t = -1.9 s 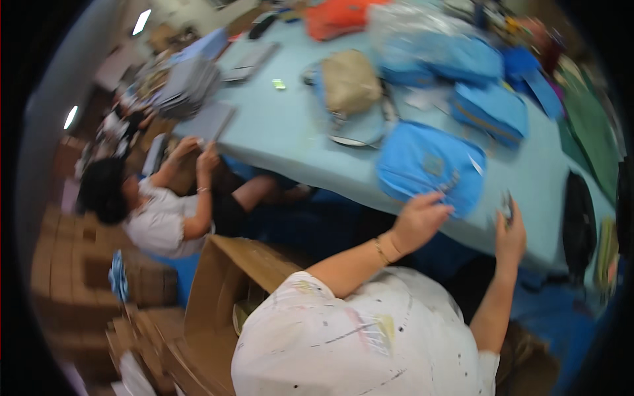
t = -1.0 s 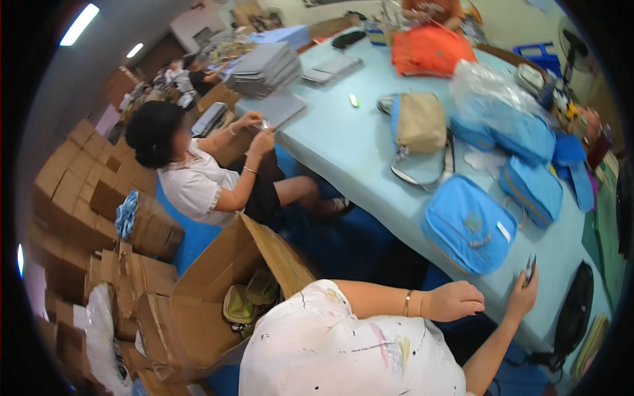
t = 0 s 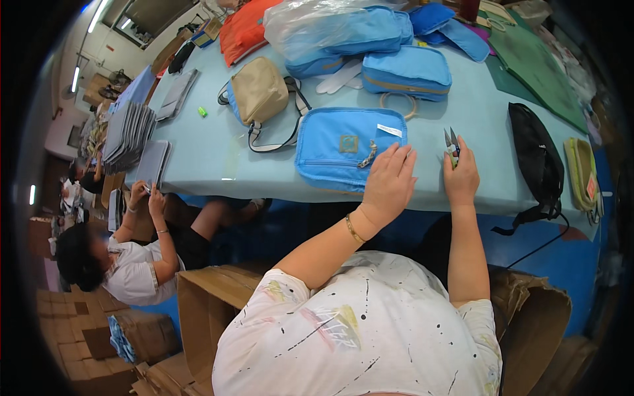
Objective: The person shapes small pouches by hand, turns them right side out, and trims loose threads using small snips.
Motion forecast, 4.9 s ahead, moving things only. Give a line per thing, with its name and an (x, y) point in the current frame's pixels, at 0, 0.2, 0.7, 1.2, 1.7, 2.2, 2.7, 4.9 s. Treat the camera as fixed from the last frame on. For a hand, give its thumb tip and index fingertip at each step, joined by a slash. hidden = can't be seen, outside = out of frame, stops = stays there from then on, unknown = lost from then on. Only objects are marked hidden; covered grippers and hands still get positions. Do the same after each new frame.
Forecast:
left hand: (411, 177)/(416, 155) (405, 180)/(414, 160) (330, 167)/(329, 152) (334, 172)/(329, 153) (398, 193)/(396, 166) (383, 178)/(388, 160) (353, 196)/(359, 187) (313, 205)/(304, 194)
right hand: (448, 155)/(460, 136) (448, 156)/(458, 136) (382, 160)/(390, 143) (424, 151)/(431, 151) (423, 175)/(425, 169) (446, 172)/(450, 165) (449, 170)/(456, 159) (450, 160)/(454, 157)

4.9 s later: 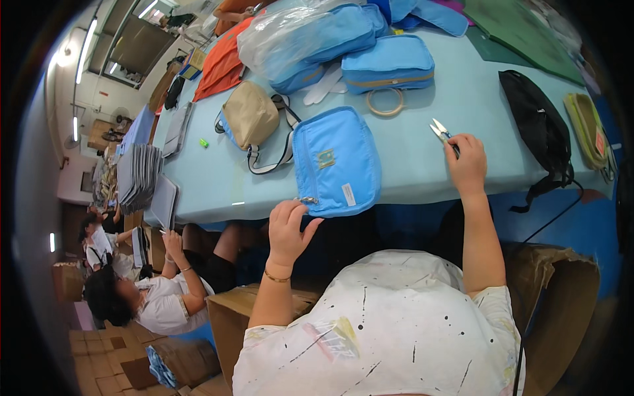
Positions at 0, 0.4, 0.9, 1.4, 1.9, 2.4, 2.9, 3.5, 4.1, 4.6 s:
khaki and lime zip pouch with blue lining: (337, 162) (339, 163) (343, 161) (306, 142) (319, 152) (360, 153) (361, 150) (357, 149) (363, 155) (365, 153)
left hand: (318, 217)/(306, 209) (336, 218)/(327, 215) (354, 207)/(346, 209) (249, 151)/(261, 143) (269, 178)/(279, 162) (350, 215)/(328, 207) (384, 196)/(378, 179) (354, 179)/(353, 170) (369, 193)/(370, 182) (374, 191)/(373, 181)
right hand: (448, 145)/(451, 141) (458, 139)/(462, 131) (456, 140)/(460, 133) (456, 141)/(460, 134) (457, 141)/(460, 133) (407, 184)/(406, 177) (401, 194)/(403, 173) (403, 187)/(396, 168) (402, 188)/(391, 178) (380, 220)/(382, 213)

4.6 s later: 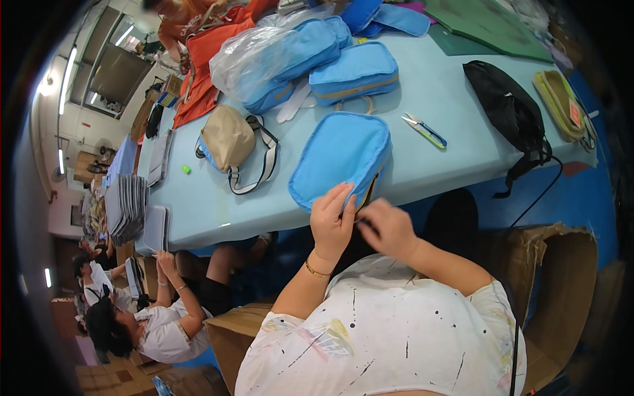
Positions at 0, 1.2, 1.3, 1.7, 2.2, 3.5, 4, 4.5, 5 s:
khaki and lime zip pouch with blue lining: (341, 162) (362, 153) (359, 152) (343, 171) (399, 214) (370, 243) (389, 225) (360, 238) (376, 230)
left hand: (353, 197)/(351, 188) (341, 180)/(330, 165) (346, 181)/(334, 164) (376, 192)/(371, 180) (397, 215)/(401, 209) (350, 211)/(348, 195) (351, 221)/(348, 194) (329, 222)/(351, 209) (331, 222)/(323, 194)
right hand: (363, 225)/(363, 217) (417, 139)/(415, 128) (414, 140)/(412, 128) (406, 151)/(399, 136) (419, 165)/(405, 152) (387, 238)/(375, 226) (411, 210)/(399, 200) (392, 255)/(388, 254) (440, 227)/(425, 194)

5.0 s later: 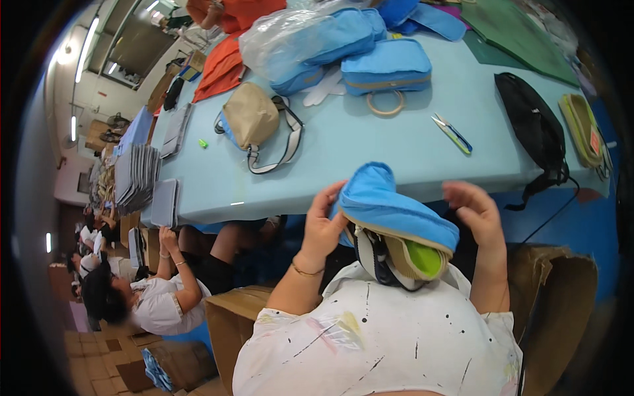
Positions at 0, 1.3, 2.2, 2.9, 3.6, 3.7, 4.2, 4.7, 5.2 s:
khaki and lime zip pouch with blue lining: (394, 226) (407, 248) (415, 211) (417, 202) (396, 206) (402, 213) (433, 215) (450, 200) (433, 229)
left hand: (352, 211)/(346, 183) (384, 240)/(407, 215) (416, 193)/(414, 171) (398, 187)/(413, 181) (390, 189)/(408, 189) (396, 191)/(414, 191) (393, 186)/(412, 181) (370, 206)/(378, 201) (403, 264)/(401, 201)
right hand: (458, 230)/(447, 196) (450, 256)/(426, 230) (448, 158)/(431, 157) (445, 143)/(427, 140) (441, 161)/(423, 159) (436, 170)/(416, 166) (443, 203)/(419, 193) (455, 190)/(433, 171) (417, 223)/(402, 187)

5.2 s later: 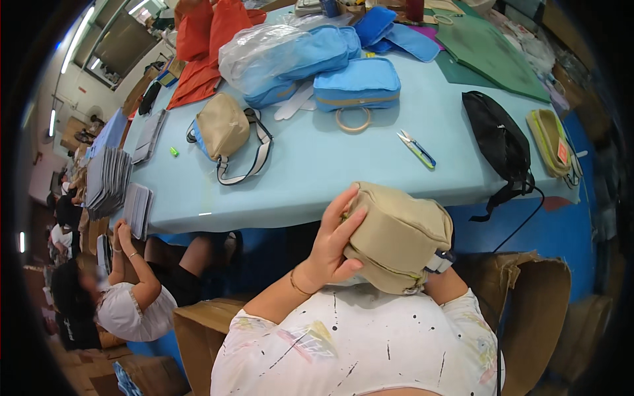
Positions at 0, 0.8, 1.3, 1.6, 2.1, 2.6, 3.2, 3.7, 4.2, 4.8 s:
khaki and lime zip pouch with blue lining: (396, 238) (387, 247) (381, 235) (411, 217) (417, 213) (395, 237) (409, 214) (418, 189) (417, 202) (399, 249)
left hand: (367, 271)/(365, 211) (375, 258)/(379, 236) (396, 242)/(394, 217) (363, 238)/(351, 181) (385, 243)/(332, 178) (321, 215)/(364, 183) (379, 271)/(372, 241) (379, 230)/(387, 210) (383, 257)/(388, 236) (353, 239)/(362, 232)
right hand: (381, 232)/(366, 198) (389, 230)/(371, 210) (400, 218)/(381, 197) (406, 207)/(387, 186) (388, 192)/(368, 172) (395, 190)/(375, 167) (423, 198)/(408, 170) (407, 166)/(390, 138) (414, 187)/(398, 160) (399, 262)/(377, 243)

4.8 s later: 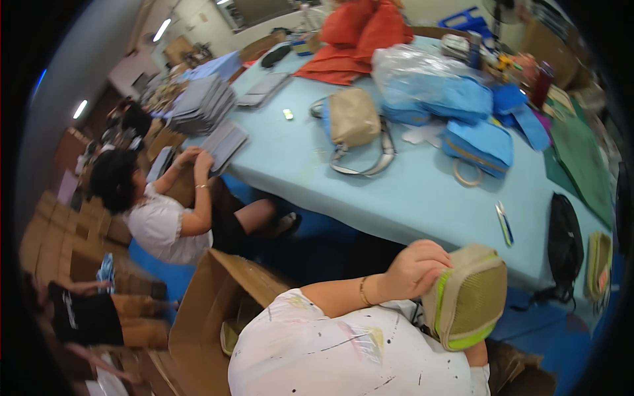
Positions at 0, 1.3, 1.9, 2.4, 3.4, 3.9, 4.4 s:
khaki and lime zip pouch with blue lining: (465, 296) (439, 267) (450, 287) hidden hidden hidden (449, 293)
left hand: (440, 271)/(446, 269) (426, 199)/(449, 196) (451, 241)/(464, 244) (447, 247)/(460, 233) (422, 281)/(451, 277) (436, 248)/(450, 236) (430, 252)/(431, 263)
right hand: (455, 308)/(447, 285) (451, 252)/(440, 236) (465, 267)/(454, 248) unknown

